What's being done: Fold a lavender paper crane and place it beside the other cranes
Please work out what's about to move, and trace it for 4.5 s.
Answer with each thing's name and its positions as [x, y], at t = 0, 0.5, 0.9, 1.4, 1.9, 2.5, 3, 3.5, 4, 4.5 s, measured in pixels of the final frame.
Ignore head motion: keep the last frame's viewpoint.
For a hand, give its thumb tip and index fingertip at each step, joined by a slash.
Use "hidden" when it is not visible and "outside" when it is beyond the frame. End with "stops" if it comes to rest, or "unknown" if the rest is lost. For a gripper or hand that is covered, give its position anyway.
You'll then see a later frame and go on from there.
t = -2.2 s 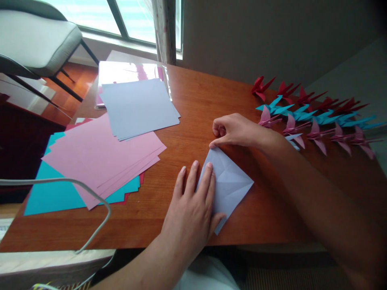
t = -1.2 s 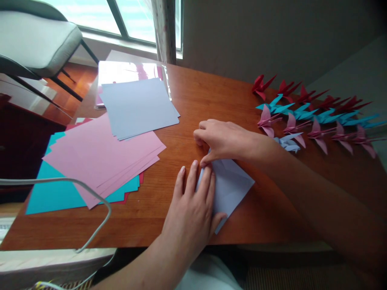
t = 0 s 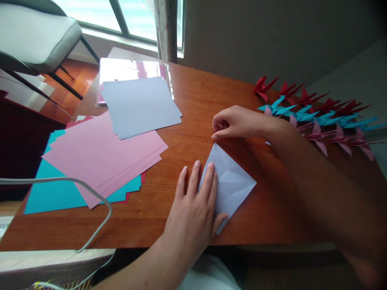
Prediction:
creased lavender paper square: [223, 184] [223, 185] [223, 184] [223, 185] [221, 189] [213, 202] [210, 190] [208, 192] [208, 193] [207, 194]
right hand: [213, 139]/[217, 135] [209, 158]/[206, 146] [204, 164]/[201, 146] [214, 146]/[215, 134] [222, 146]/[220, 144] [235, 173]/[236, 168] [227, 175]/[227, 177] [227, 181]/[230, 178] [227, 188]/[220, 180] [226, 197]/[210, 186]

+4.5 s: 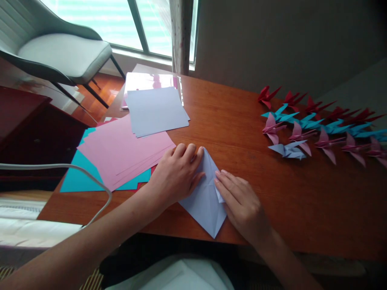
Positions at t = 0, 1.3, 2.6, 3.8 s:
left hand: [203, 171]/[204, 150] [201, 177]/[204, 159] [201, 192]/[210, 175] [201, 192]/[211, 177]
right hand: [227, 195]/[212, 182] [218, 196]/[208, 187] [205, 153]/[208, 154] [204, 145]/[208, 150]

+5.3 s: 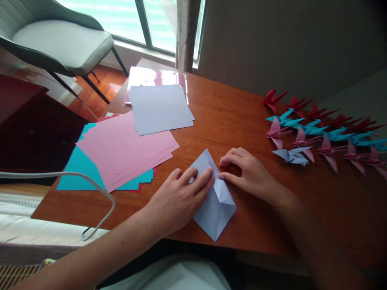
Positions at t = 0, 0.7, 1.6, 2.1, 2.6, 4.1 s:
left hand: [204, 195]/[215, 179] [204, 195]/[214, 180] [204, 195]/[216, 179] [203, 194]/[214, 180] [205, 195]/[214, 179] [198, 168]/[202, 161]
right hand: [219, 174]/[223, 169] [204, 149]/[213, 147] [216, 170]/[226, 164] [206, 146]/[216, 145] [219, 189]/[220, 161] [216, 184]/[217, 168]

